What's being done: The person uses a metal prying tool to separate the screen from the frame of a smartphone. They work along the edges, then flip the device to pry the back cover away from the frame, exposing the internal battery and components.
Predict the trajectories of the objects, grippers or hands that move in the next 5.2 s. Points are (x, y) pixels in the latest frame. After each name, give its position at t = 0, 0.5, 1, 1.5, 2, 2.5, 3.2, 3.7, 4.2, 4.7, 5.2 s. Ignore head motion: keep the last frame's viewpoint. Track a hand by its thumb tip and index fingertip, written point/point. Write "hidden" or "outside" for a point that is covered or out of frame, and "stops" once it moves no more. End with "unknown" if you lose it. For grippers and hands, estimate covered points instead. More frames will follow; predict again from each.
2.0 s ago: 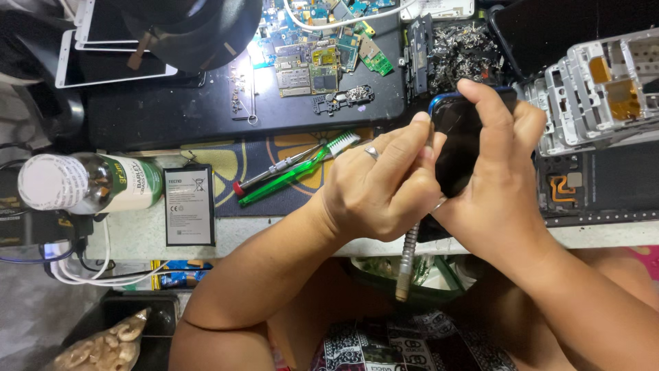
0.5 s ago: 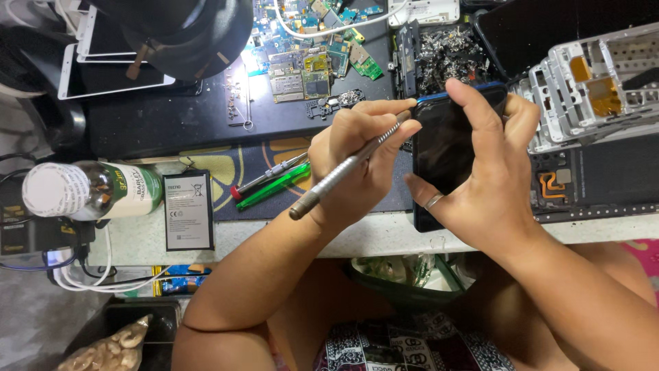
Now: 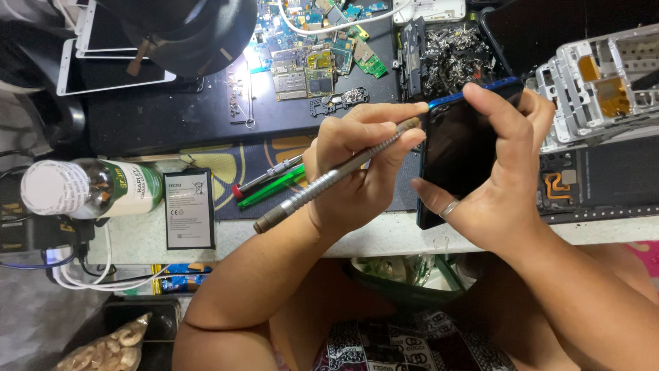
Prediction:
blue-framed smartphone: (465, 149) (474, 149) (480, 147) (479, 147) (476, 155) (474, 145) (448, 212) (439, 216) (432, 208) stops
metal prying tool: (338, 173) (350, 228) (340, 244) (358, 247) (292, 259) (419, 245) (413, 303) (419, 306) (405, 286) (365, 249) (370, 242)
left hand: (416, 142)/(382, 128) (437, 188)/(395, 173) (431, 202)/(383, 183) (439, 186)/(407, 186) (408, 200)/(376, 192) (437, 209)/(433, 178) (420, 255)/(418, 237) (397, 257)/(409, 242) (390, 244)/(404, 229) (383, 236)/(368, 182) (379, 245)/(365, 186)
right hand: (412, 182)/(476, 92) (421, 183)/(508, 118) (427, 174)/(504, 112) (426, 192)/(497, 116) (441, 190)/(517, 108) (496, 154)/(530, 97) (470, 259)/(493, 165) (459, 257)/(482, 172) (457, 248)/(484, 166) (462, 243)/(489, 156) (460, 244)/(480, 158)

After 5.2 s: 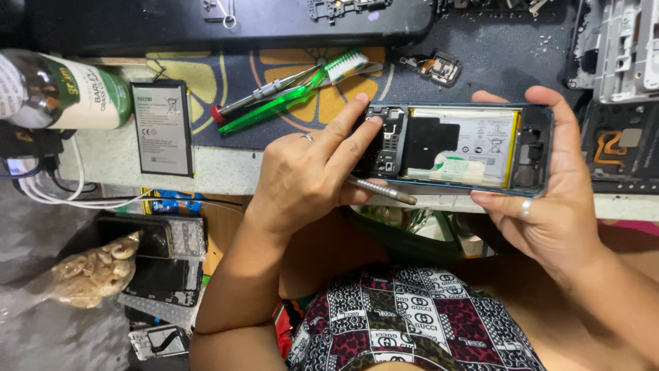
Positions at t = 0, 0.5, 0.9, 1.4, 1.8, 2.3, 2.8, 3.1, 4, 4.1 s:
blue-framed smartphone: (455, 147) (455, 131) (469, 111) (529, 159) (487, 156) (452, 148) (426, 145) (431, 116) (398, 125) (396, 124)
metal prying tool: (369, 185) (356, 213) (367, 210) (365, 229) (232, 298) outside (327, 342) (310, 203) (296, 187) (295, 197)
left hand: (379, 190)/(372, 115) (382, 180)/(368, 139) (368, 160)/(364, 141) (408, 198)/(380, 157) (271, 330)/(351, 209) (423, 265)/(424, 264) (390, 233)/(389, 225) (356, 141)/(348, 137) (345, 137)/(340, 130) (338, 141)/(346, 132)
right hand: (478, 200)/(532, 91) (490, 181)/(539, 75) (506, 166)/(571, 41) (453, 216)/(604, 80) (424, 198)/(543, 58) (406, 202)/(465, 104) (398, 183)/(437, 104) (405, 139)/(375, 74) (401, 148)/(366, 85) (402, 147)/(367, 84)

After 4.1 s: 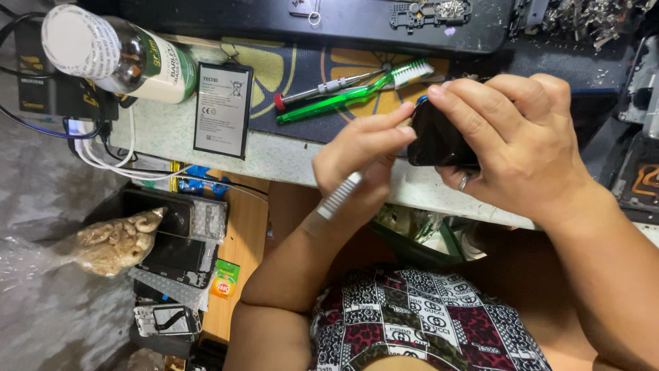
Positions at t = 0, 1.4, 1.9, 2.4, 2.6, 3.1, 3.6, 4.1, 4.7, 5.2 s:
blue-framed smartphone: (453, 132) (469, 130) (541, 104) (536, 104) (537, 104) (545, 93) (503, 74) (555, 77) (553, 77) (592, 48)
metal prying tool: (348, 188) (334, 198) (367, 192) (368, 228) (372, 228) (393, 221) (432, 228) (473, 240) (446, 241) (412, 118)
left hand: (397, 141)/(411, 131) (402, 147)/(398, 147) (428, 168)/(436, 138) (410, 174)/(448, 144) (413, 174)/(451, 144) (412, 162)/(444, 121) (433, 157)/(444, 111) (460, 164)/(486, 133) (476, 162)/(488, 120) (564, 73)/(564, 23)
right hand: (450, 155)/(437, 90) (454, 150)/(460, 100) (462, 152)/(437, 140) (468, 152)/(439, 150) (466, 154)/(437, 151) (477, 153)/(459, 134) (475, 160)/(529, 84) (491, 168)/(566, 86) (483, 168)/(585, 82) (500, 147)/(633, 52)

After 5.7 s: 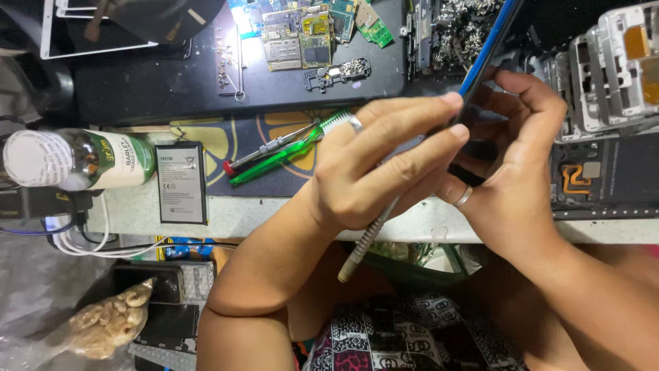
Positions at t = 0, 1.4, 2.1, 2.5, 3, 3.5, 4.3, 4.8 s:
blue-framed smartphone: (479, 82) (457, 99) (435, 109) (443, 139) (472, 126) (473, 136) (473, 170) (467, 190)
metal prying tool: (381, 218) (394, 216) (345, 194) (325, 142) (313, 127) (298, 117) (283, 122) (293, 154)
left hand: (450, 145)/(461, 126) (420, 134)/(423, 110) (402, 102)/(392, 96) (386, 75)/(384, 47) (401, 77)/(385, 56) (397, 94)/(385, 72) (399, 152)/(373, 132) (405, 173)/(377, 141)
right hand: (416, 175)/(503, 89) (399, 184)/(474, 110) (412, 201)/(469, 111) (506, 237)/(443, 128) (573, 160)/(463, 126) (563, 155)/(461, 135) (557, 201)/(457, 149) (541, 209)/(462, 177)

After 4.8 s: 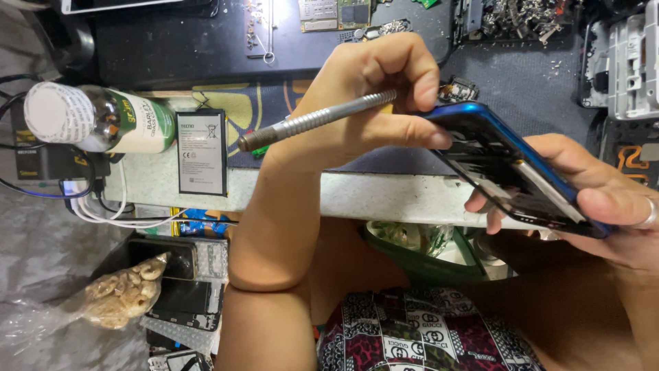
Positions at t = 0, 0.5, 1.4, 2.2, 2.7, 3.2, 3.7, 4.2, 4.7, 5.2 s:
blue-framed smartphone: (510, 168) (512, 176) (524, 114) (518, 124) (527, 115) (537, 110) (541, 103) (538, 106) (547, 94) (540, 95)
metal prying tool: (324, 117) (343, 145) (348, 72) (351, 108) (342, 108) (344, 104) (380, 146) (338, 76) (375, 138) (322, 95)
left hand: (446, 143)/(416, 108) (452, 149)/(417, 111) (443, 57)/(443, 33) (457, 74)/(444, 70) (448, 79)/(429, 77) (459, 72)/(445, 69) (459, 69)/(447, 71) (450, 63)/(431, 66) (456, 62)/(438, 69) (441, 67)/(421, 67)
right hand: (592, 192)/(499, 158) (580, 207)/(504, 162) (501, 172)/(540, 130) (498, 178)/(529, 133) (513, 179)/(536, 129) (520, 175)/(546, 135) (520, 174)/(540, 129) (532, 167)/(544, 136) (522, 171)/(544, 123) (527, 161)/(551, 120)

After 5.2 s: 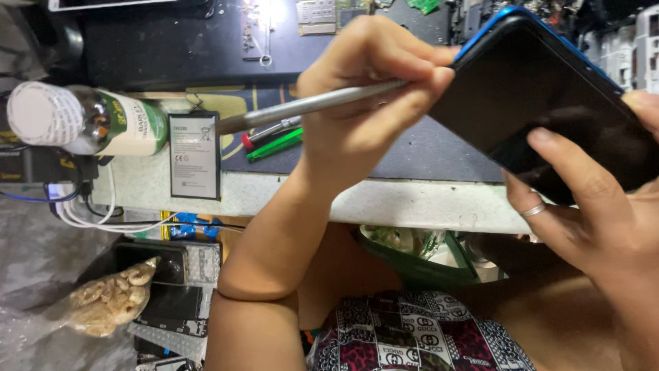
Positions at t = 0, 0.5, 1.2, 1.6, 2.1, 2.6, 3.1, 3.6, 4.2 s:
blue-framed smartphone: (541, 105) (530, 101) (506, 75) (501, 74) (503, 80) (526, 76) (523, 58) (522, 52) (515, 60)
metal prying tool: (324, 101) (385, 72) (465, 34) (456, 34) (458, 39) (401, 22) (374, 9) (357, 8) (356, 12)
left hand: (445, 76)/(426, 75) (425, 69)/(443, 43) (512, 121)/(485, 27) (508, 117)/(488, 24) (504, 113)/(496, 22) (476, 78)/(466, 45) (436, 61)/(429, 71) (429, 45)/(419, 65) (422, 38)/(426, 42)
right hand: (526, 170)/(552, 130) (592, 166)/(534, 99) (501, 154)/(524, 91) (502, 147)/(523, 85) (492, 148)/(538, 87) (462, 146)/(554, 79) (475, 136)/(583, 63) (494, 131)/(599, 51) (481, 133)/(580, 51)

